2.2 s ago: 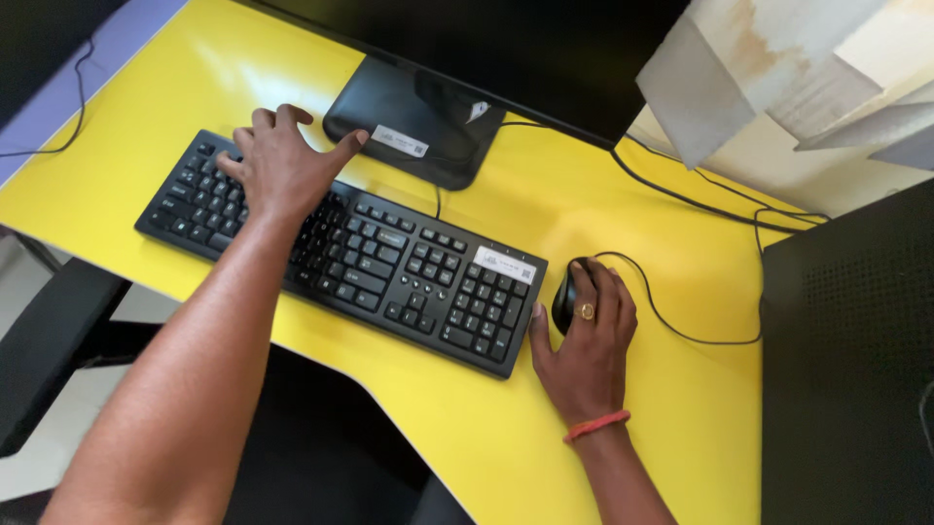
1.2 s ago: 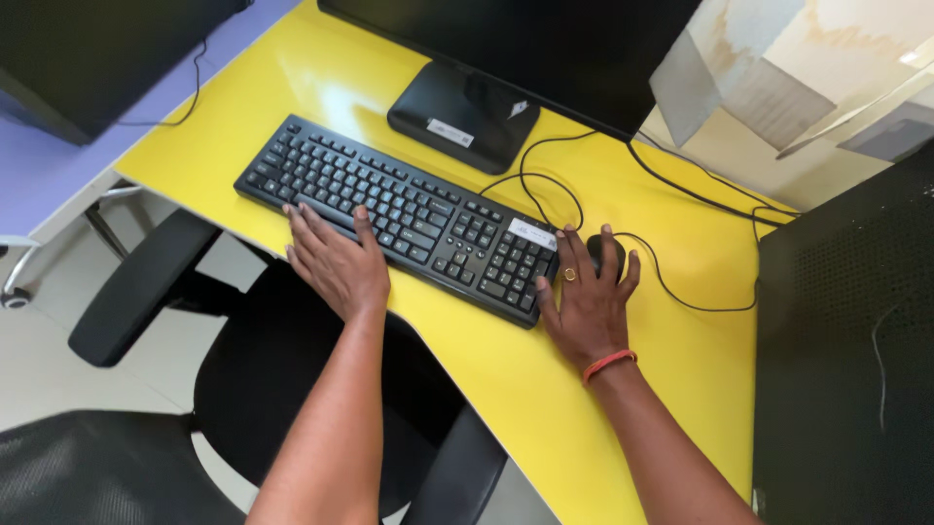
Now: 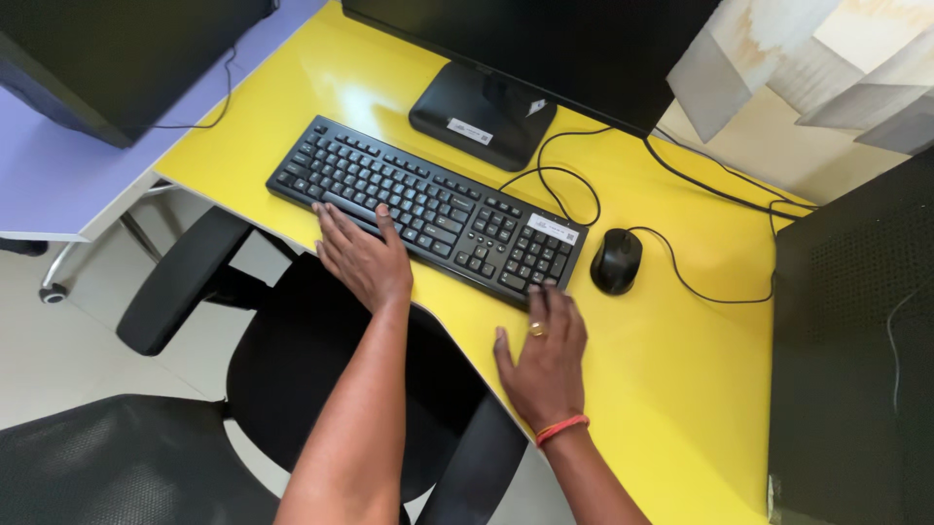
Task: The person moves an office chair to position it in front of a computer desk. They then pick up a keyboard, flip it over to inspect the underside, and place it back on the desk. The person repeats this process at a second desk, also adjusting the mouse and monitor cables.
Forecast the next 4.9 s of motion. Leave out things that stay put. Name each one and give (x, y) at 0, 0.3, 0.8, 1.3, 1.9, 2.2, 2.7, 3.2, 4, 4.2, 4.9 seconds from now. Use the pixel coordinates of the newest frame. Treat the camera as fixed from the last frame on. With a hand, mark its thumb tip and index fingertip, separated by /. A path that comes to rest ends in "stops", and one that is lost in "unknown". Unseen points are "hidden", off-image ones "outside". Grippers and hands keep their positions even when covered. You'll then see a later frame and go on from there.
black wired keyboard: (425, 211) (425, 211) (425, 211) (425, 211) (425, 211) (425, 211) (425, 211) (472, 180) (491, 182) stops
left hand: (381, 207)/(321, 205) (387, 213)/(319, 207) (435, 261)/(374, 200) (448, 289)/(427, 237) (439, 298)/(424, 246) (440, 296)/(427, 243) (386, 171)/(384, 169) (399, 182)/(409, 176) (398, 196)/(407, 177) stops
right hand: (499, 331)/(537, 289) (496, 336)/(548, 292) (525, 323)/(597, 275) (567, 339)/(641, 303) (570, 347)/(644, 315) (571, 344)/(646, 312) (621, 371)/(686, 340) (660, 360)/(705, 343) (690, 343)/(701, 336) (686, 340)/(698, 335) (681, 340)/(699, 335)

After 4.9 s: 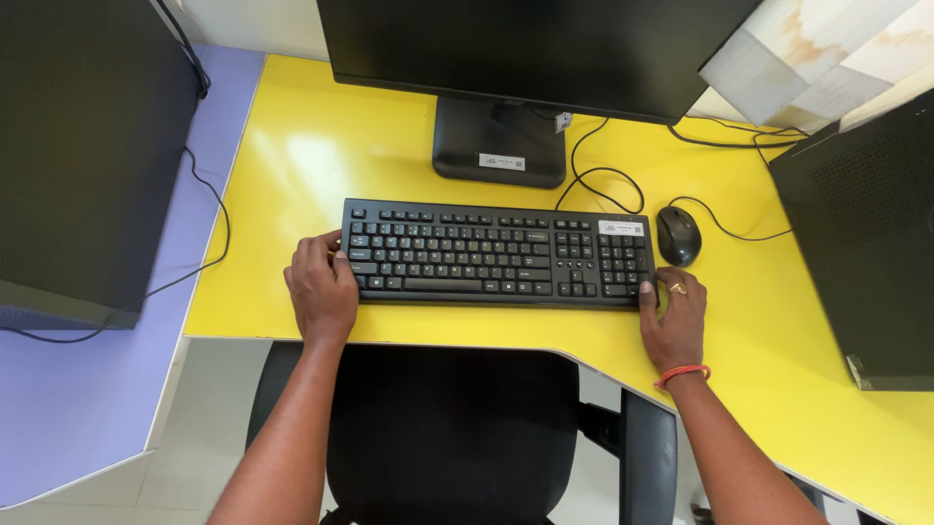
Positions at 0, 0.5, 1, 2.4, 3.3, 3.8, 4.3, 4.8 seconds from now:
left hand: (338, 253)/(340, 238) (338, 249)/(339, 229) (337, 247)/(337, 226) (333, 246)/(332, 225) (331, 243)/(330, 222) (353, 242)/(326, 220) (398, 279)/(335, 213) (400, 293)/(333, 216)
right hand: (643, 286)/(654, 276) (642, 285)/(656, 272) (640, 285)/(656, 272) (635, 286)/(652, 270) (631, 286)/(652, 267) (623, 288)/(645, 265) (600, 300)/(641, 268) (591, 304)/(639, 271)

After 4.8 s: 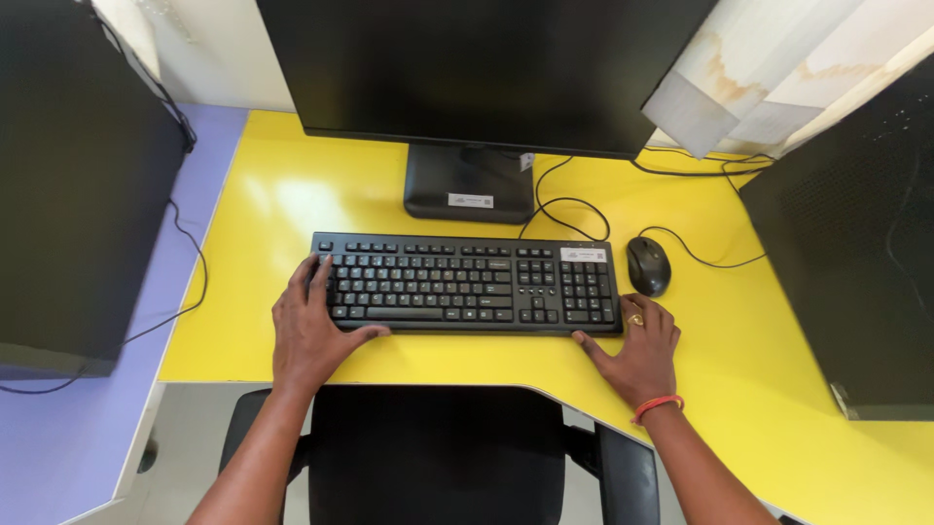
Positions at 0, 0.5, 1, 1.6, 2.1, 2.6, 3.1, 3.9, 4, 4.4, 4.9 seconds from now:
black wired keyboard: (464, 283) (466, 281) (459, 282) (473, 291) (472, 329) (468, 326) (476, 321) (475, 320) stops
left hand: (387, 332)/(321, 259) (342, 254)/(298, 243) (332, 243)/(322, 257) (305, 268)/(300, 266) (297, 330)/(304, 316) (309, 344)/(311, 322) (366, 368)/(317, 312) (361, 367)/(343, 329) (359, 365)/(341, 328) (357, 362)/(335, 333) (359, 362)/(316, 308)
right hand: (577, 337)/(623, 302) (596, 327)/(627, 295) (603, 284)/(602, 291) (658, 295)/(638, 289) (651, 347)/(632, 332) (622, 351)/(625, 334) (608, 385)/(628, 336) (605, 381)/(611, 344) (606, 380)/(612, 345) (602, 378)/(605, 344) (602, 385)/(608, 354)

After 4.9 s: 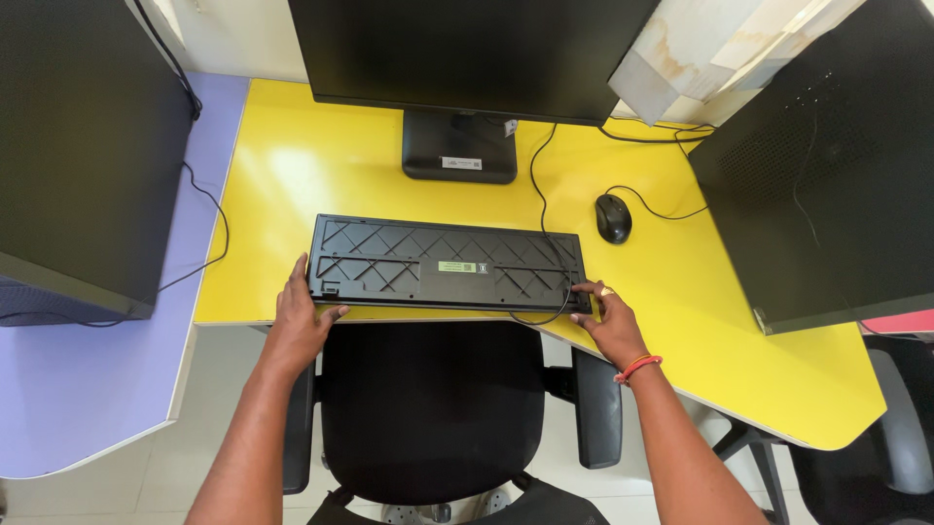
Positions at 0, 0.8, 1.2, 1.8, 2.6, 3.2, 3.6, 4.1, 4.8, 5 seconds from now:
left hand: (347, 307)/(302, 257) (361, 309)/(302, 264) (361, 308)/(302, 262) (362, 307)/(302, 263) (356, 305)/(303, 261) (335, 299)/(303, 261) stops
right hand: (571, 320)/(576, 291) (567, 305)/(575, 292) (556, 302)/(572, 292) (557, 307)/(575, 292) (566, 307)/(581, 286) (565, 306)/(581, 276) (565, 308)/(577, 282) (560, 309)/(563, 290) (566, 289)/(567, 291) (576, 300)/(576, 305)

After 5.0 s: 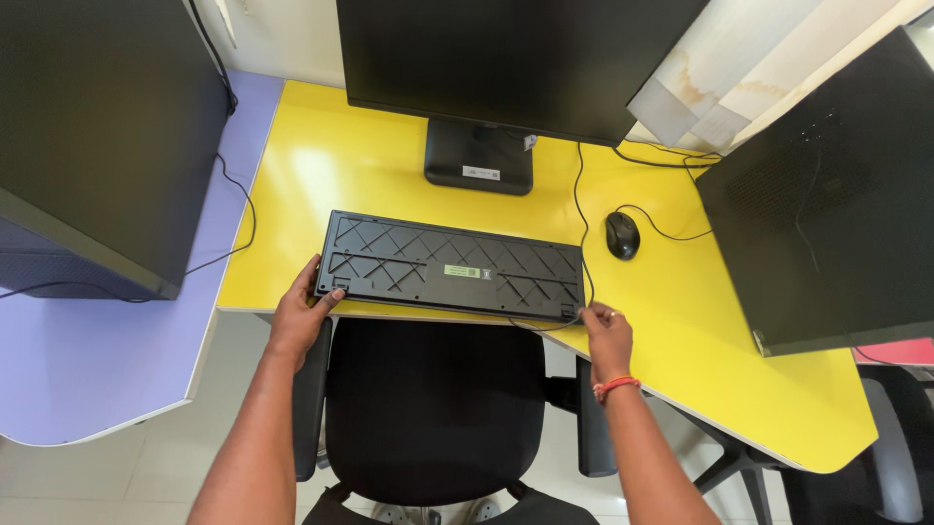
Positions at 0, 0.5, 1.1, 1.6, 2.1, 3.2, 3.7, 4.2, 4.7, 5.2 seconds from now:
right hand: (582, 310)/(582, 316) (581, 323)/(586, 331) (588, 322)/(585, 326) (596, 318)/(600, 308) (588, 324)/(592, 300) (577, 316)/(589, 296) (571, 315)/(580, 296) stops

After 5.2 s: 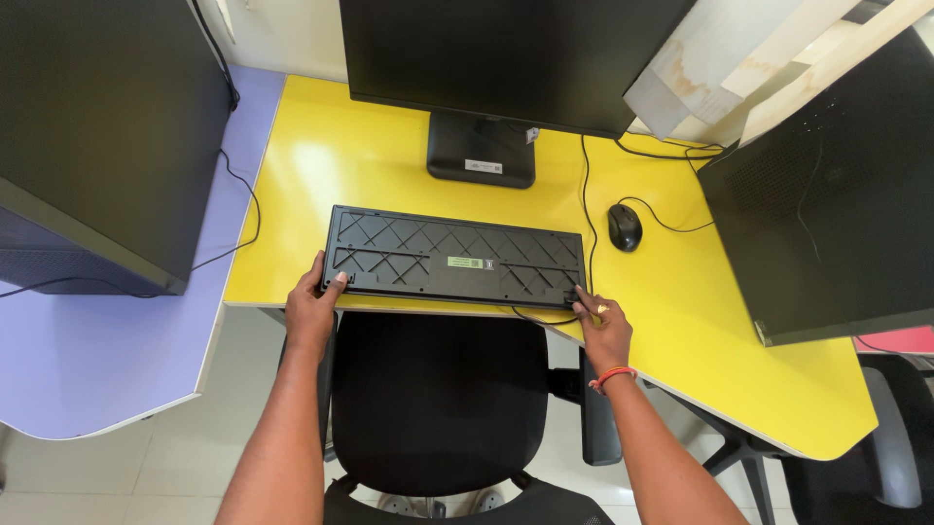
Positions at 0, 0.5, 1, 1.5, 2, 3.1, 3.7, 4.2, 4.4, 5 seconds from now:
black wired keyboard: (455, 258) (454, 259) (455, 259) (453, 260) (453, 257) (460, 239) (455, 242) (457, 252) (461, 262) (437, 269)
left hand: (346, 275)/(320, 253) (345, 275)/(319, 253) (345, 275)/(319, 253) (343, 275)/(316, 251) (345, 290)/(314, 249) (317, 237)/(303, 241) (335, 240)/(302, 220) (348, 289)/(312, 227) (338, 304)/(323, 232) (314, 309)/(292, 236)
right hand: (574, 307)/(580, 289) (573, 297)/(579, 289) (571, 293)/(578, 291) (571, 302)/(579, 292) (567, 322)/(568, 290) (603, 243)/(616, 231) (621, 212)/(612, 222) (598, 248)/(598, 222) (594, 255)/(605, 234) (586, 266)/(593, 250)

